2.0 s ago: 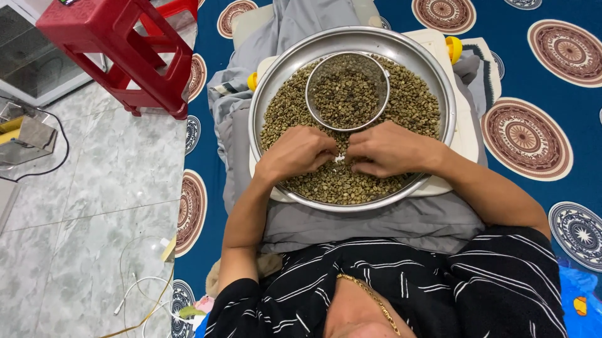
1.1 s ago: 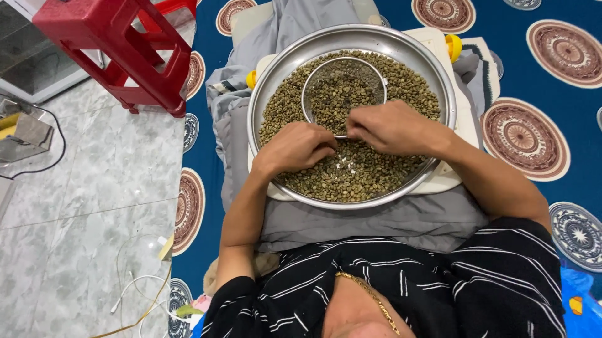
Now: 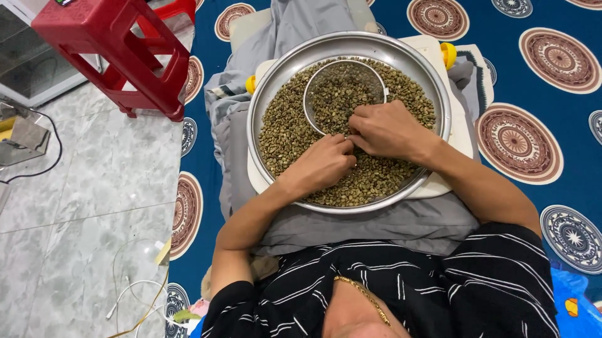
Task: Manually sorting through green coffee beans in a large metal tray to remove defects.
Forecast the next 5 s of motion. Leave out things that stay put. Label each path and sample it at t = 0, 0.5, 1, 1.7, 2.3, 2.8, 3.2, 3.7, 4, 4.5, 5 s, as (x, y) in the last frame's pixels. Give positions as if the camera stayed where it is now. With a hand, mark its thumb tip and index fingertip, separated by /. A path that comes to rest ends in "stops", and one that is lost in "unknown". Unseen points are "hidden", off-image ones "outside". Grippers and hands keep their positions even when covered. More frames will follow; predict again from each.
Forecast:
left hand: (350, 171)/(352, 162) (329, 117)/(337, 109) (334, 170)/(335, 163) (327, 160)/(330, 161) (329, 156)/(333, 155) (333, 162)/(331, 163) stops
right hand: (355, 136)/(360, 129) (355, 160)/(355, 160) (356, 161)/(354, 157) (354, 164)/(348, 161) (359, 146)/(354, 137) (356, 138)/(358, 132) (359, 130)/(361, 123) (354, 150)/(345, 148) (352, 160)/(339, 158) (352, 150)/(349, 147) (359, 143)/(362, 133)

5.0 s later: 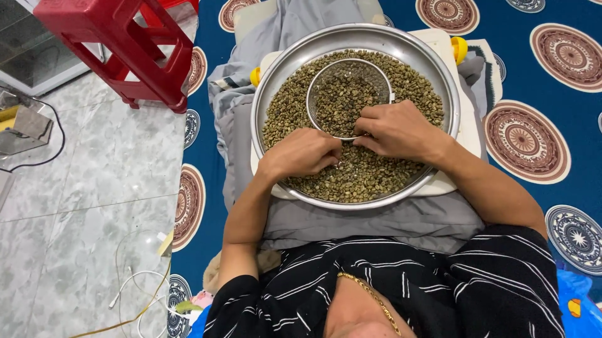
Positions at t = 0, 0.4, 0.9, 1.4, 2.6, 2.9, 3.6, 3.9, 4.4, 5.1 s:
small round metal mesh sieve: (349, 99) (372, 75) (378, 64) (378, 59) (349, 81) stops
left hand: (332, 159)/(333, 159) (329, 132)/(333, 133) (336, 86)/(339, 87) (366, 115)/(367, 98) (334, 121)/(336, 122) (336, 137)/(341, 124) (335, 131)/(336, 130) (345, 147)/(347, 138) (338, 135)/(339, 136) (336, 130)/(342, 134)
right hand: (361, 139)/(364, 129) (374, 112)/(382, 109) (375, 94)/(384, 94) (379, 87)/(388, 85) (354, 154)/(357, 128) (363, 132)/(365, 126) (361, 145)/(361, 141) (366, 142)/(366, 135) (357, 145)/(358, 142) (361, 149)/(360, 143)

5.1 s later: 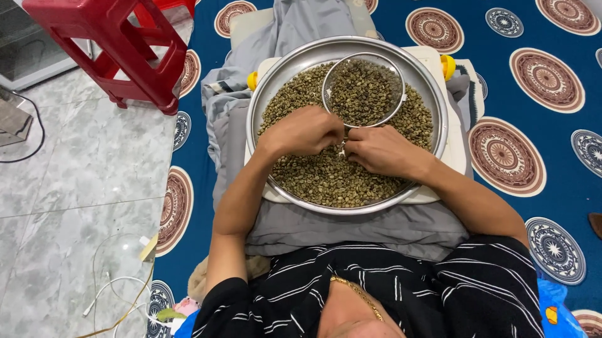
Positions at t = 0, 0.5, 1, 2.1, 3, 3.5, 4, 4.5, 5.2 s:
left hand: (331, 137)/(337, 141) (331, 132)/(334, 130) (331, 142)/(333, 144) (335, 157)/(340, 154) (338, 113)/(348, 110) (337, 152)/(339, 154) (333, 156)/(332, 155) (337, 131)/(342, 132) (343, 159)/(345, 157)
right hand: (353, 157)/(353, 152) (362, 120)/(363, 118) (346, 162)/(347, 152) (361, 143)/(356, 137) (354, 158)/(352, 155) (358, 125)/(357, 123) (359, 155)/(359, 152) (353, 157)/(355, 154) (369, 143)/(362, 144)

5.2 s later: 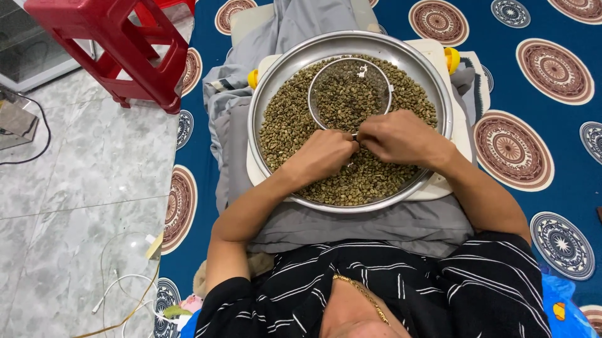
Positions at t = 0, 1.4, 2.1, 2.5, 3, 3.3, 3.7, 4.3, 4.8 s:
left hand: (345, 154)/(346, 152) (338, 153)/(337, 153) (338, 146)/(339, 150) (338, 146)/(337, 149) (342, 149)/(343, 152) (338, 151)/(340, 156) (330, 100)/(343, 98) (332, 152)/(328, 154) (327, 154)/(328, 156)
right hand: (370, 137)/(364, 138) (360, 155)/(361, 153) (365, 122)/(364, 116) (363, 132)/(364, 125) (365, 125)/(368, 119) (364, 127)/(365, 120) (349, 157)/(348, 152) (358, 157)/(355, 151) (350, 159)/(348, 156)

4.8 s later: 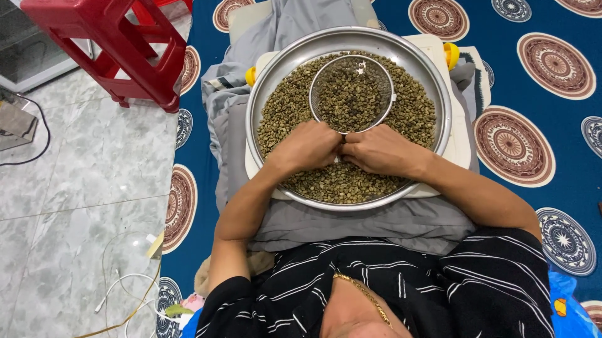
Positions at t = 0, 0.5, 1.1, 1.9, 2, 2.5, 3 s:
left hand: (326, 151)/(327, 153) (329, 142)/(330, 145) (330, 153)/(332, 154) (336, 116)/(337, 118) (337, 140)/(339, 143) (344, 148)/(342, 151) (346, 151)/(343, 152)
right hand: (350, 156)/(348, 153) (350, 155)/(348, 152) (351, 148)/(352, 147) (352, 156)/(350, 152) (352, 154)/(353, 151) (368, 103)/(364, 93) (365, 137)/(366, 128)

